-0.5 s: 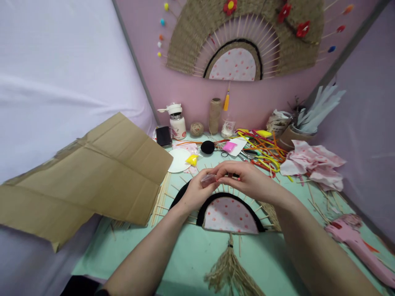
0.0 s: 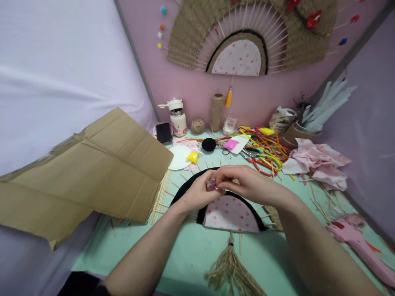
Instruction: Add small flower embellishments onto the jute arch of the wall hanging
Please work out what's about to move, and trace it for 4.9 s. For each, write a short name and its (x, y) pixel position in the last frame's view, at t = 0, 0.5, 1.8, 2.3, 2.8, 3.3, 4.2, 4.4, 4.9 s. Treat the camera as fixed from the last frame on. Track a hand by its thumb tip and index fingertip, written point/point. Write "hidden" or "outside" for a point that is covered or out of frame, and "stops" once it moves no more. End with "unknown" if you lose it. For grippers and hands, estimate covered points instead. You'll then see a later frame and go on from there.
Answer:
clear bag with red clay: (211, 184) (218, 184) (211, 178) (210, 175) (212, 180) (209, 182) (183, 166) (179, 164) (179, 164)
bag of pink clay: (231, 144) (231, 144) (231, 144) (231, 144) (231, 144) (231, 144) (229, 138) (221, 156) (216, 171)
left hand: (226, 191)/(223, 179) (223, 195)/(227, 180) (218, 184)/(217, 166) (216, 180)/(212, 163) (216, 173)/(213, 174) (210, 170)/(209, 175) (179, 154)/(175, 150) (203, 164)/(198, 156) (212, 175)/(214, 166)
right hand: (219, 183)/(218, 188) (225, 184)/(223, 189) (222, 176)/(216, 182) (220, 177)/(216, 177) (220, 173)/(219, 169) (215, 170)/(214, 164) (223, 142)/(228, 128) (214, 164)/(217, 135) (227, 166)/(221, 162)

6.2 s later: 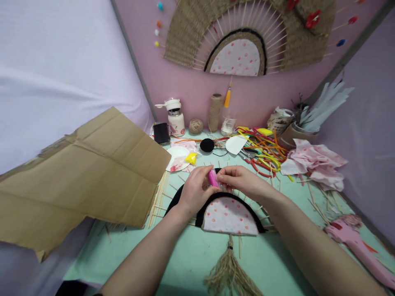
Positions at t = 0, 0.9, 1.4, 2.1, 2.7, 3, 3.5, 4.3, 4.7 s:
bag of pink clay: (214, 178) (214, 179) (213, 180) (212, 174) (211, 175) (209, 176) (210, 172) stops
left hand: (220, 187)/(215, 167) (220, 188)/(217, 169) (216, 186)/(217, 169) (213, 178)/(211, 188) (209, 185)/(208, 192) (209, 184)/(206, 190) (209, 184)/(211, 187) (210, 178)/(207, 188) (209, 179)/(206, 188)

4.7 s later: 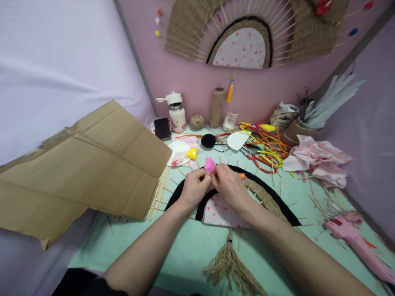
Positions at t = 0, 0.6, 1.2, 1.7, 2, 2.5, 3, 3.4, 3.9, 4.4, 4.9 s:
bag of pink clay: (210, 165) (210, 168) (211, 175) (210, 174) (210, 175) (210, 175) (210, 173) (209, 172) (208, 172) (210, 175) (211, 176)
left hand: (209, 174)/(207, 183) (209, 173)/(207, 184) (215, 178)/(213, 162) (215, 176)/(214, 160) (211, 176)/(215, 160) (208, 177)/(214, 161) (208, 176)/(212, 161) (208, 174)/(208, 159) (209, 176)/(210, 159) (212, 179)/(215, 163) (214, 181)/(216, 167)
right hand: (213, 173)/(213, 178) (220, 166)/(222, 169) (219, 171)/(220, 174) (217, 170)/(214, 172) (214, 173)/(210, 172) (214, 174)/(213, 175) (218, 171)/(217, 173) (217, 168)/(218, 171) (216, 169)/(212, 172) (217, 175)/(215, 177) (219, 177)/(217, 178)

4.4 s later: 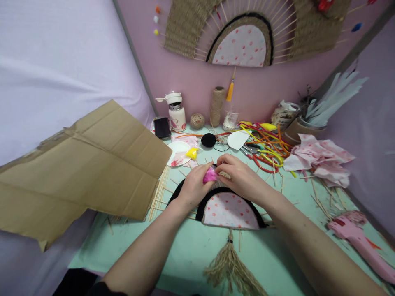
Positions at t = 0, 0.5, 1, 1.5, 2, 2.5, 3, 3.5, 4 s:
bag of pink clay: (210, 175) (211, 175) (211, 176) (218, 206) stops
small piece of pink clay: hidden hidden (226, 166) (225, 170) (214, 175) (215, 176) (207, 176) (204, 177) (202, 175)
left hand: (212, 179)/(215, 163) (215, 180)/(216, 167) (214, 180)/(217, 166) (229, 184)/(230, 180) (215, 170)/(215, 174) (218, 175)/(214, 171) (210, 166)/(211, 166) (206, 163)/(210, 165) (204, 170)/(206, 156)
right hand: (217, 175)/(215, 177) (220, 177)/(217, 178) (224, 168)/(227, 171) (225, 170)/(225, 172) (222, 171)/(213, 162) (257, 148)/(250, 139) (244, 157)/(236, 150) (233, 163)/(227, 158) (222, 172)/(217, 171)

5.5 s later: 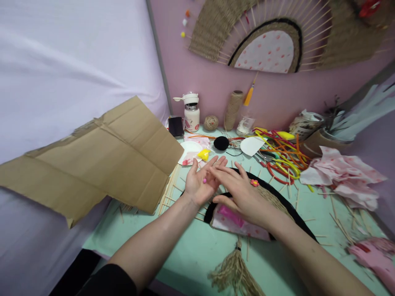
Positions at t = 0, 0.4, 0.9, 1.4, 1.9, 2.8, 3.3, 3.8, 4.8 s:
small piece of pink clay: (205, 181) hidden hidden hidden hidden hidden hidden (211, 175) (212, 175)
left hand: (196, 157)/(217, 156) (194, 157)/(217, 154) (191, 156)/(215, 154) (185, 156)/(210, 151) (189, 157)/(215, 155) (189, 157)/(216, 154) (186, 157)/(212, 152) (196, 159)/(222, 158) (190, 155)/(216, 153)
right hand: (210, 198)/(206, 172) (207, 210)/(201, 178) (204, 218)/(197, 180) (205, 213)/(200, 175) (204, 220)/(201, 178) (204, 232)/(198, 183) (205, 236)/(198, 186) (213, 208)/(209, 165) (210, 206)/(204, 178)

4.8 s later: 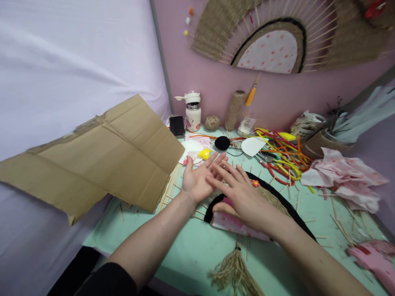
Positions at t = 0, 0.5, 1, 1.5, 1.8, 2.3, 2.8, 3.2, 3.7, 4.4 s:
small piece of pink clay: (213, 175) (213, 175) hidden hidden hidden (210, 175) (209, 178) (209, 180) (208, 184) hidden
left hand: (191, 154)/(217, 152) (193, 154)/(220, 154) (197, 157)/(226, 158) (194, 157)/(222, 156) (198, 157)/(225, 157) (195, 155)/(221, 154) (202, 158)/(229, 159) (200, 157)/(228, 159) (196, 158)/(223, 157) (191, 155)/(216, 152)

